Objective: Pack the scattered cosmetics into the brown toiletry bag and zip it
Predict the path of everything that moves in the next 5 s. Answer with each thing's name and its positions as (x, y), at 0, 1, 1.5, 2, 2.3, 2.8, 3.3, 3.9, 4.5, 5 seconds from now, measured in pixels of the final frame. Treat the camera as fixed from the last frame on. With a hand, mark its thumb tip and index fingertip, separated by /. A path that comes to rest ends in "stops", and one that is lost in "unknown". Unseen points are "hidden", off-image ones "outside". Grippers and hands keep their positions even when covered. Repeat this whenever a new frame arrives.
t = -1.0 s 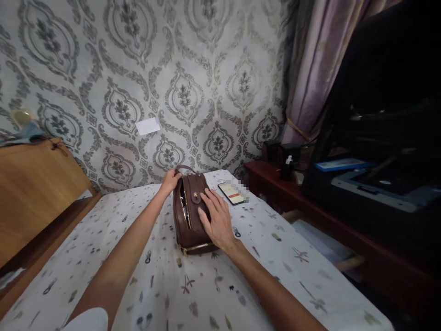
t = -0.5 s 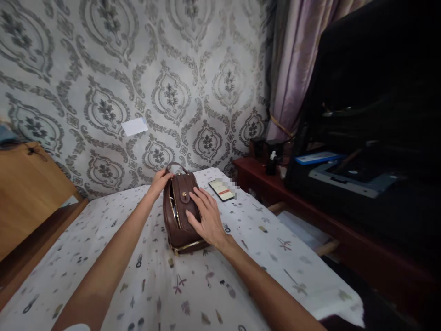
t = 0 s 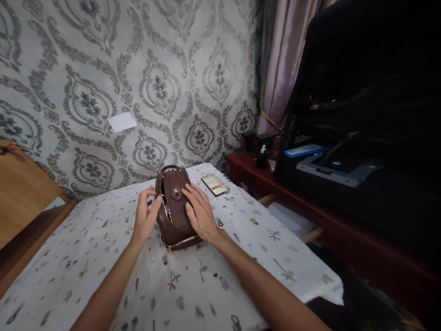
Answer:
left hand: (159, 196)/(157, 193) (177, 217)/(166, 196) (178, 168)/(181, 168) (179, 169)/(179, 171) (179, 168)/(179, 171) (180, 170)/(180, 174) (164, 167)/(164, 172) (161, 171)/(160, 174) stops
right hand: (188, 204)/(180, 190) (184, 206)/(179, 190) (184, 206)/(180, 190) (184, 206)/(176, 197) (184, 207)/(176, 198) (183, 206)/(177, 197) (181, 206)/(178, 197) (169, 220)/(171, 205) (166, 222)/(161, 210) (164, 213)/(165, 194)

